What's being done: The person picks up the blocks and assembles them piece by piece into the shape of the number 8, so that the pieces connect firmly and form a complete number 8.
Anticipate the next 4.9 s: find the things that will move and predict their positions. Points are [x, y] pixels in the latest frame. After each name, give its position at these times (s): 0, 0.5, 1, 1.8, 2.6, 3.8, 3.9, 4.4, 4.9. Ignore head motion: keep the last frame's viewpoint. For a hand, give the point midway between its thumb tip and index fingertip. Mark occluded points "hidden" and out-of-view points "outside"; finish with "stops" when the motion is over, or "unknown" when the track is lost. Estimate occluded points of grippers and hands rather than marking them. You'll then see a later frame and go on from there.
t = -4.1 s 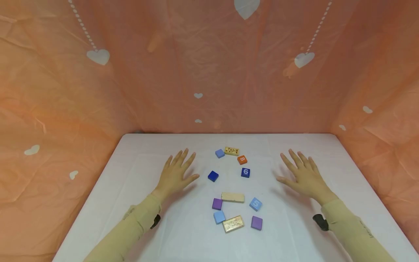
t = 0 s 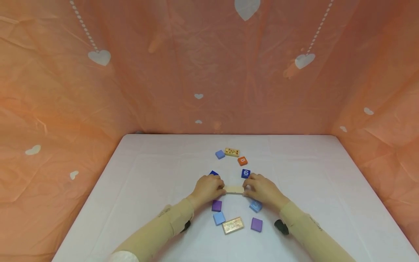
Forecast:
right hand: [241, 192] [241, 188] [240, 185] [240, 182] [246, 171] [246, 174] stops

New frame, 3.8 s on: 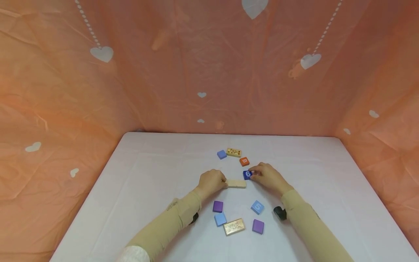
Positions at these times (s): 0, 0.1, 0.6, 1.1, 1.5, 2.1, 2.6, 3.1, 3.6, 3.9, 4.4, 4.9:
light blue number 5 tile: [258, 207] [258, 207] [258, 207] [258, 207] [258, 207] [258, 207] [258, 207] [258, 207] [257, 206] [256, 204] [253, 198] [253, 195]
right hand: [248, 175] [248, 175] [248, 176] [248, 177] [248, 177] [249, 178] [253, 189] [257, 206] [258, 208] [257, 206] [255, 200] [253, 195]

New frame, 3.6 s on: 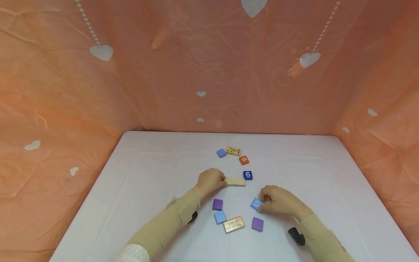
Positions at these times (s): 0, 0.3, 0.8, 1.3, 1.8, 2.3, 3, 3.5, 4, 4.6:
light blue number 5 tile: [257, 204] [256, 201] [253, 196] [252, 193] [251, 191] stops
left hand: [224, 182] [224, 182] [224, 182] [224, 182] [224, 182] [224, 182] [224, 182] [223, 184] [221, 185] [215, 176]
right hand: [258, 206] [257, 203] [254, 198] [253, 193] [252, 190] stops

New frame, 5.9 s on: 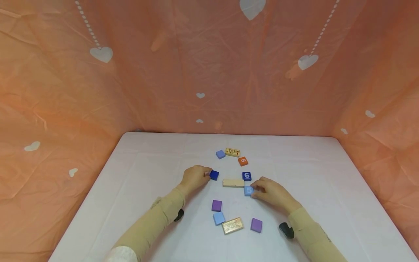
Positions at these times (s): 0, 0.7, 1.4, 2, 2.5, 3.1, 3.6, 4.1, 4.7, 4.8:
left hand: [209, 174] [212, 176] [213, 176] [213, 176] [213, 176] [212, 176] [212, 183] [215, 201] [211, 206] [211, 206]

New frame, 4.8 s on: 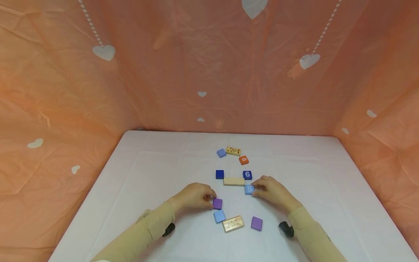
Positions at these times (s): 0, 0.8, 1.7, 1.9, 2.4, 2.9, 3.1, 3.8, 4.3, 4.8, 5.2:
purple square tile: [217, 204] [218, 197] [219, 189] stops
left hand: [212, 204] [212, 198] [213, 190] stops
right hand: [249, 191] [249, 191] [249, 191] [249, 191] [249, 191] [249, 191] [249, 191] [249, 191] [250, 189] [253, 198] [253, 212]

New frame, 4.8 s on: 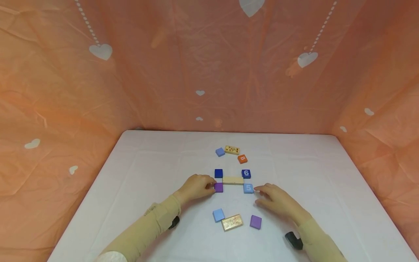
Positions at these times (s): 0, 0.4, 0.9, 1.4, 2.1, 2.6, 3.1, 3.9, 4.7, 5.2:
purple square tile: [256, 222] [256, 222] [256, 222] [256, 220] [251, 207] [248, 202] [246, 199] stops
left hand: [213, 188] [213, 188] [213, 188] [213, 188] [213, 188] [213, 188] [213, 188] [213, 189] [216, 193] [213, 215]
right hand: [252, 197] [252, 211] [254, 223] [256, 222] [251, 210] [247, 206] [246, 204] stops

